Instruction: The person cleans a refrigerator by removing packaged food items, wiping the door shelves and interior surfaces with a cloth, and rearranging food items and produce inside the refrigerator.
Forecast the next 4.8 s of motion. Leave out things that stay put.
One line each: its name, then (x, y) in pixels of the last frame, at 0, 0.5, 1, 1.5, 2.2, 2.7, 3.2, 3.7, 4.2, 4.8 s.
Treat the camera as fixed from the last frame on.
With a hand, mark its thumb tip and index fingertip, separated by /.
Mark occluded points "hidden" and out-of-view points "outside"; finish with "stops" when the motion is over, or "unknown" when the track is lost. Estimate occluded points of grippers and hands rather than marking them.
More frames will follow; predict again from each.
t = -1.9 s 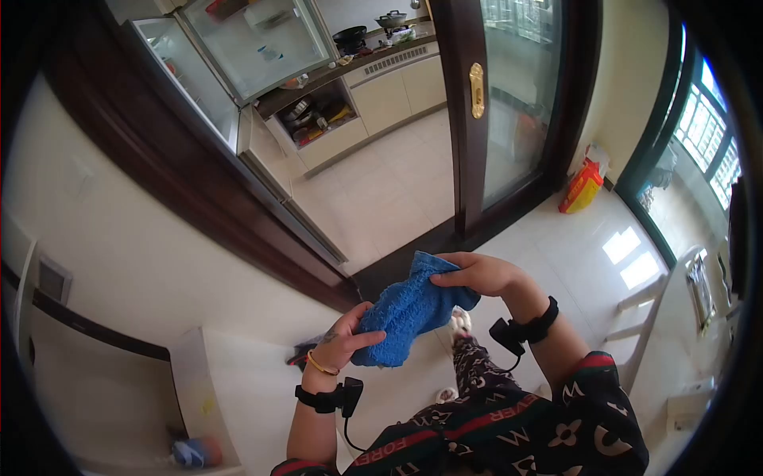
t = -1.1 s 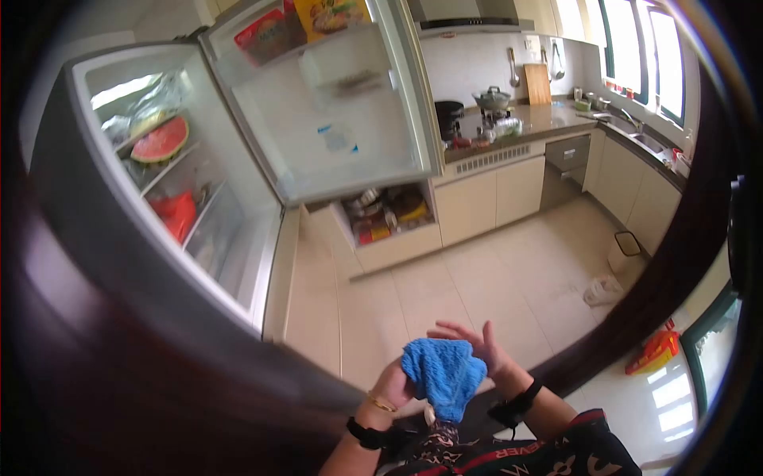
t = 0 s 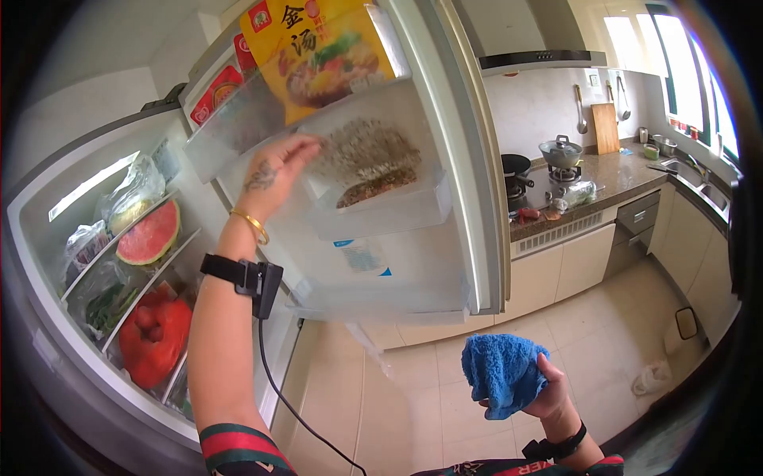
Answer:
blue cleaning cloth: (503, 372) (472, 326) (426, 318) (337, 366) (365, 362) (399, 364) (411, 358) (330, 177) (374, 199) (364, 209)
clear food packet with black and red label: (367, 163) (292, 130) (287, 322) (350, 357) (319, 382) (363, 408) (363, 379) (401, 349) (426, 344) (431, 337)
left hand: (319, 151)/(319, 145) (214, 121)/(216, 108) (240, 296)/(240, 296) (316, 354)/(317, 358) (278, 371)/(284, 375) (237, 393)/(279, 366) (334, 379)/(339, 365) (359, 341)/(359, 308) (399, 332)/(389, 306) (409, 322)/(395, 305)
right hand: (545, 353)/(497, 351) (524, 310)/(472, 296) (418, 380)/(425, 313) (329, 384)/(334, 342) (359, 390)/(347, 343) (379, 373)/(379, 364) (401, 346)/(402, 340) (342, 208)/(336, 167) (355, 207)/(356, 201) (348, 200)/(343, 204)

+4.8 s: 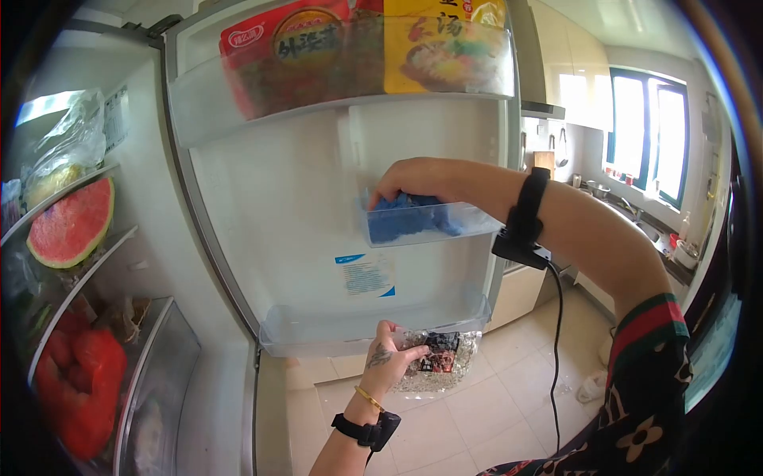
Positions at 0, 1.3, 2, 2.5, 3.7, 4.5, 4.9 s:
blue cleaning cloth: (405, 218) (468, 183) (471, 209) (430, 163) (394, 165) (443, 182) (435, 172)
clear food packet with black and red label: (436, 361) (435, 359) (437, 361) (434, 361) (437, 358) (440, 355) (423, 353)
left hand: (424, 347)/(399, 331) (426, 345)/(401, 333) (425, 345)/(400, 332) (426, 346)/(400, 333) (427, 345)/(403, 336) (432, 342)/(405, 321) (410, 361)/(376, 349)
right hand: (393, 205)/(370, 211) (466, 150)/(448, 148) (453, 235)/(486, 204) (437, 166)/(430, 134) (424, 166)/(396, 159) (460, 179)/(445, 185) (428, 156)/(414, 158)

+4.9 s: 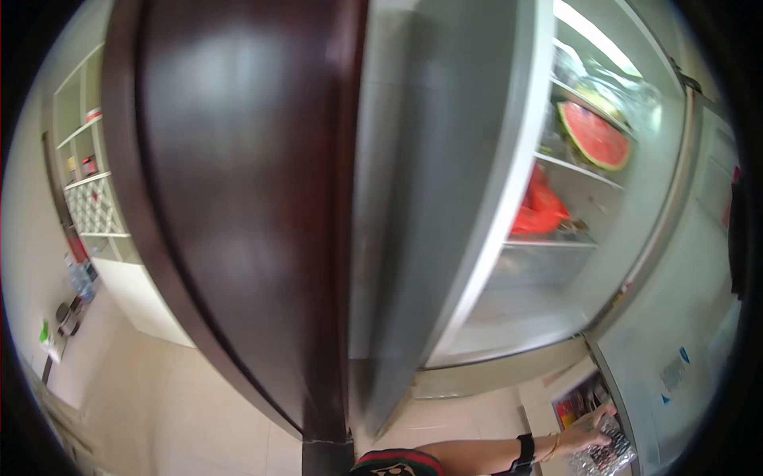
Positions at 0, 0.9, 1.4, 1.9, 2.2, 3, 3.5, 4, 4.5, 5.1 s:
clear food packet with black and red label: (608, 450) (580, 428) (579, 429) (577, 428) (578, 429) (580, 432) (597, 431) (591, 410) (589, 423) outside
left hand: (603, 441)/(613, 412) (580, 412)/(575, 395) (579, 413)/(573, 396) (574, 411)/(569, 396) (577, 411)/(570, 396) (582, 419)/(586, 387) (603, 416)/(608, 393) (589, 396)/(589, 388) (587, 409)/(589, 400) outside

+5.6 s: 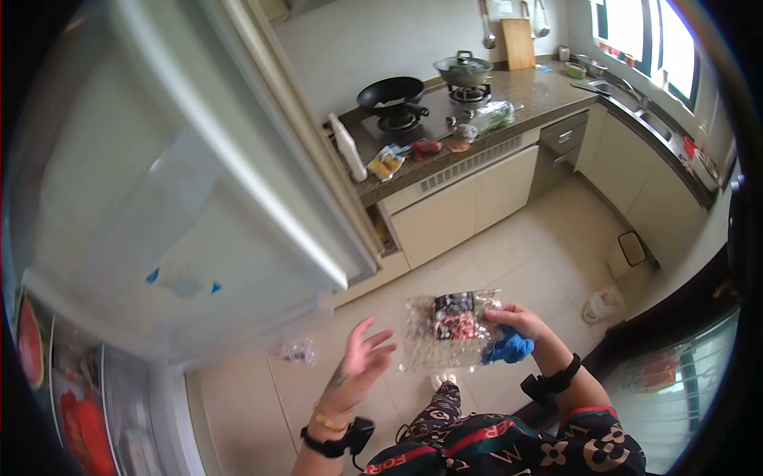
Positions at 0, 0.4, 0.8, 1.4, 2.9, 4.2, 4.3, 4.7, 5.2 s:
blue cleaning cloth: (509, 347) (480, 264) (386, 220) (383, 204) hidden outside outside outside outside
clear food packet with black and red label: (453, 328) (449, 229) (361, 197) (345, 180) hidden hidden hidden hidden hidden
bunch of yellow and red food packets: (41, 116) (41, 116) (41, 116) (41, 116) (71, 57) (91, 24) (94, 26) hidden hidden
left hand: (390, 357)/(372, 322) (313, 344)/(340, 331) (310, 340)/(323, 337) (330, 318)/(327, 315) unknown
right hand: (489, 311)/(482, 319) (475, 230)/(469, 240) (377, 192)/(373, 202) (374, 183)/(367, 191) unknown

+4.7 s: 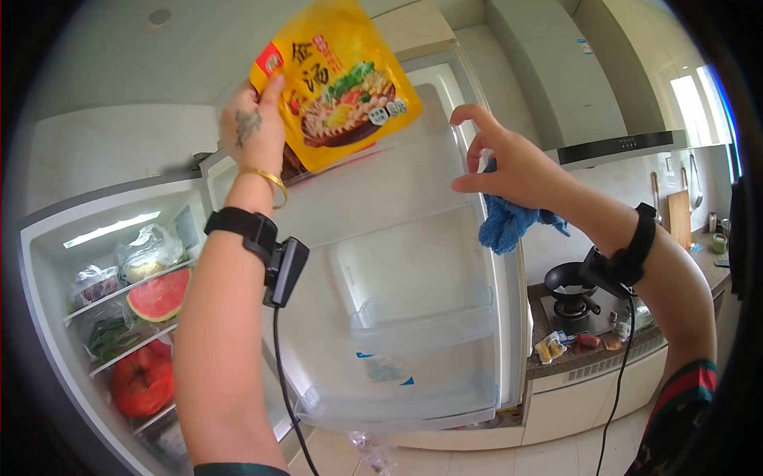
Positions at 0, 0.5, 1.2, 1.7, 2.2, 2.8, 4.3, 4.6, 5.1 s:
blue cleaning cloth: (509, 221) (506, 222) outside (244, 475) outside (292, 449) (364, 207) (249, 275) (321, 250)
bunch of yellow and red food packets: (336, 89) (158, 170) (186, 430) (197, 441) (191, 439) (199, 437) (191, 414) stops
left hand: (281, 75)/(270, 89) (93, 158)/(95, 174) (152, 429)/(149, 426) (171, 436)/(167, 434) outside/(202, 456) outside/(218, 453) (410, 323)/(397, 308) (403, 326)/(403, 312) (410, 319)/(398, 306)
right hand: (463, 185)/(458, 125) (462, 187)/(452, 132) (355, 473)/(336, 450) (216, 466)/(202, 444) (226, 469)/(216, 449) (290, 436)/(282, 438) (372, 233)/(352, 208) (276, 286)/(264, 287) (343, 257)/(324, 254)

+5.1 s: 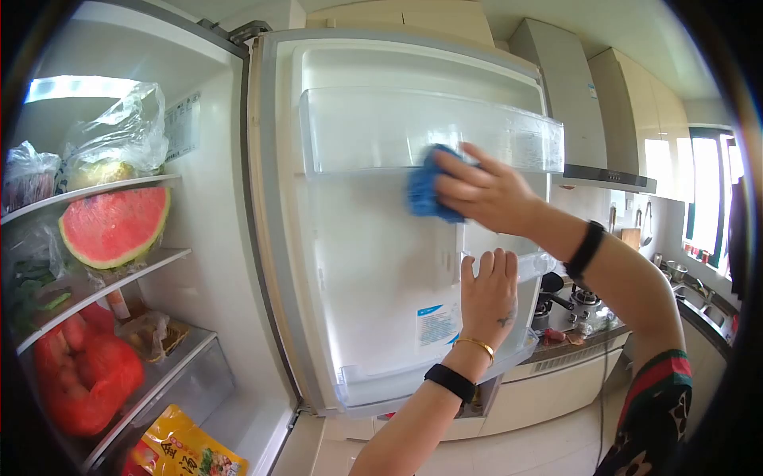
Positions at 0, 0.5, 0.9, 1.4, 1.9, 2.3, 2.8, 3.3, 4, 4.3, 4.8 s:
blue cleaning cloth: (432, 186) (522, 135) (490, 108) (478, 132) (470, 124) (472, 139) (482, 131) (524, 147) (505, 147) (430, 156) (373, 148)
left hand: (515, 277)/(510, 261) (513, 272)/(506, 258) (511, 274)/(505, 258) (508, 271)/(503, 256) (507, 270)/(502, 256) (503, 266)/(500, 258) (510, 270)/(503, 257) (511, 273)/(505, 263) (507, 269)/(502, 261) (500, 260)/(498, 254) (493, 258)/(490, 248)
right hand: (460, 199)/(439, 190) (542, 150)/(531, 135) (479, 94)/(495, 103) (448, 100)/(485, 118) (453, 157)/(463, 90) (477, 164)/(454, 98) (474, 106)/(464, 100) (507, 116)/(512, 128) (486, 150)/(487, 156) (422, 143)/(428, 152) (355, 129)/(350, 140)

